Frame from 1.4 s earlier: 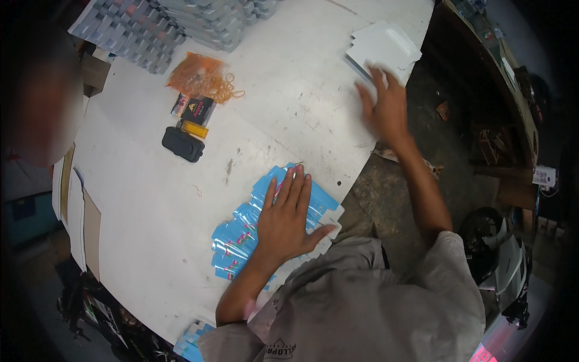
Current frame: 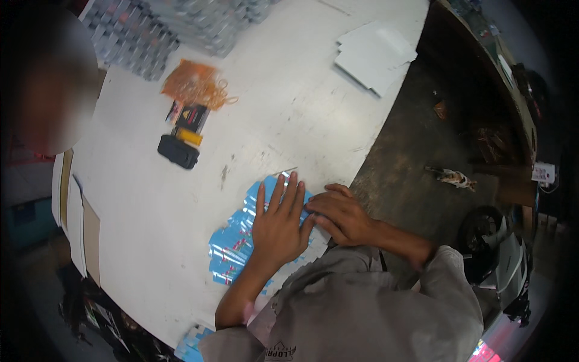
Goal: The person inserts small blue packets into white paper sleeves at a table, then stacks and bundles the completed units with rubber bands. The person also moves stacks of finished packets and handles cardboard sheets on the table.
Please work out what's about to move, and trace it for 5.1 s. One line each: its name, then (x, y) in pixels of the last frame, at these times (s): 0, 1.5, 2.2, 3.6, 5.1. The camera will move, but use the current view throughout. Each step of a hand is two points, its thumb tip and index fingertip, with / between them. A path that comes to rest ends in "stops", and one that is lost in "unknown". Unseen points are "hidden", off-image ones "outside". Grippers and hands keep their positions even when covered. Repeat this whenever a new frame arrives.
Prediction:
left hand: (314, 218)/(299, 184) (303, 214)/(296, 182) (314, 216)/(300, 186) (300, 219)/(293, 186) (298, 222)/(293, 185)
right hand: (317, 219)/(312, 205) (309, 182)/(305, 166) (322, 178)/(319, 156) (309, 188)/(308, 178) (312, 188)/(309, 174)

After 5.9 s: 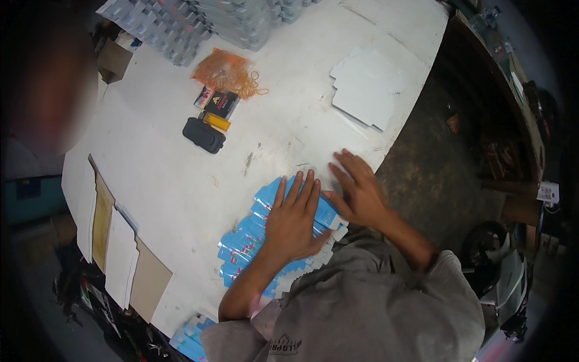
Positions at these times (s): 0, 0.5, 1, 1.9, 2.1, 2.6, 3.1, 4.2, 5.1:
blue and white carton blank: (333, 163) (320, 174) hidden hidden hidden hidden hidden hidden hidden
blue and white carton blank: hidden hidden hidden (348, 169) (318, 186) (301, 203) hidden hidden hidden
left hand: (323, 220)/(316, 180) (321, 213)/(316, 178) (336, 222)/(317, 182) (315, 218)/(307, 191) (311, 217)/(305, 191) (302, 222)/(304, 185) (310, 222)/(304, 189) (305, 221)/(304, 185) (315, 221)/(307, 188)
right hand: (335, 187)/(334, 164) (330, 181)/(330, 165) (356, 149)/(349, 133) (322, 201)/(322, 171) (321, 195)/(314, 171) (315, 202)/(310, 191) (321, 180)/(319, 158) (335, 164)/(335, 146) (353, 140)/(346, 119)

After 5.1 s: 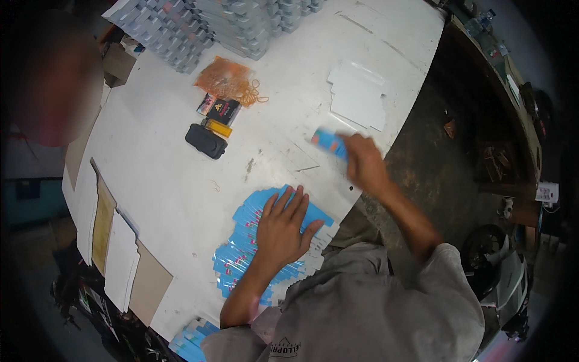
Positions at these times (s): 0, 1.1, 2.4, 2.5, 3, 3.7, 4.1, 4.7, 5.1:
stack of folded blue cartons: (262, 243) (262, 243) (262, 243) (262, 243) (262, 243) (262, 243) (242, 252) (252, 255) (245, 267)
blue and white carton blank: hidden hidden hidden hidden (334, 150) (309, 214) hidden hidden hidden
left hand: (313, 226)/(305, 193) (306, 228)/(307, 192) (315, 220)/(305, 198) (314, 220)/(305, 191) (316, 222)/(306, 194) (340, 244)/(305, 194) (296, 229)/(282, 206) (264, 229)/(224, 191) (298, 253)/(243, 219)
right hand: (348, 146)/(341, 126) (339, 164)/(339, 154) (328, 185)/(325, 165) (324, 190)/(320, 171) (345, 154)/(337, 139) (327, 199)/(323, 184) (301, 234)/(284, 177) (283, 239)/(261, 198) (280, 228)/(254, 195)

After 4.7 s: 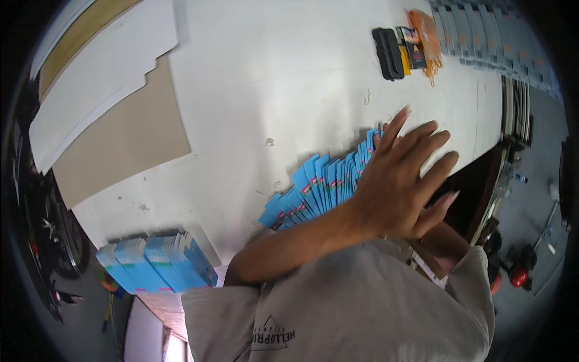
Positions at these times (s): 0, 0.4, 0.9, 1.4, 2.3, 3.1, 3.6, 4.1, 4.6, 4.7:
stack of folded blue cartons: (333, 186) (320, 191) (327, 189) (319, 185) (325, 165) (336, 186) (349, 189) (342, 180) (346, 183) (346, 185)
left hand: (438, 198)/(443, 149) (391, 215)/(380, 155) (341, 208)/(303, 167) (285, 228)/(228, 226) (357, 192)/(297, 151) (349, 204)/(338, 159) (373, 212)/(350, 157) (337, 142)/(337, 139) (342, 144)/(336, 137) (343, 149)/(334, 138)
right hand: (359, 187)/(374, 140) (355, 172)/(367, 130) (350, 166)/(362, 125) (347, 167)/(361, 125) (401, 150)/(375, 117) (355, 215)/(358, 164) (344, 210)/(355, 156) (310, 243)/(302, 190) (322, 247)/(324, 184) (325, 238)/(330, 172)

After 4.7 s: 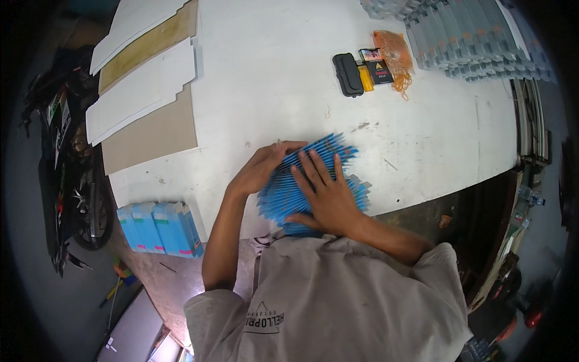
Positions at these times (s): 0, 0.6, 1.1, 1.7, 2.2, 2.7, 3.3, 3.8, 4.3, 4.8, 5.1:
left hand: (283, 142)/(304, 147) (299, 161)/(304, 151) (287, 170)/(289, 157) (295, 165)/(291, 150) (276, 162)/(276, 143) (286, 181)/(281, 144) (286, 201)/(278, 153) (287, 165)/(273, 132) (289, 206)/(268, 155) (304, 215)/(273, 164) (301, 231)/(271, 171)
right hand: (286, 227)/(292, 169) (362, 148)/(356, 125) (348, 160)/(335, 145) (361, 160)/(335, 134) (358, 163)/(334, 130) (361, 161)/(350, 121) (370, 201)/(345, 154) (367, 171)/(345, 127) (364, 215)/(344, 159) (370, 216)/(348, 164) (357, 239)/(346, 175)

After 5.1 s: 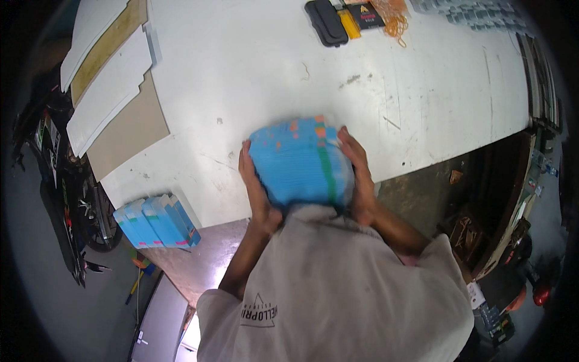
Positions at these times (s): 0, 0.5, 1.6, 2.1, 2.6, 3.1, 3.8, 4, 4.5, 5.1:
stack of folded blue cartons: (301, 165) (303, 160) (305, 159) (307, 171) (306, 173) (310, 182) (301, 146) (300, 137) (304, 128) (300, 131)
left hand: (291, 210)/(250, 145) (288, 191)/(252, 139) (287, 202)/(248, 152) (281, 155)/(277, 144) (279, 201)/(264, 147) (284, 224)/(278, 162) (284, 175)/(272, 135) (289, 160)/(280, 117) (297, 155)/(291, 111) (287, 147)/(288, 104)
right hand: (356, 215)/(338, 138) (364, 171)/(340, 120) (346, 198)/(343, 129) (329, 150)/(324, 139) (344, 191)/(335, 135) (351, 211)/(330, 156) (332, 159)/(320, 126) (327, 146)/(313, 110) (317, 154)/(302, 134) (323, 153)/(302, 133)

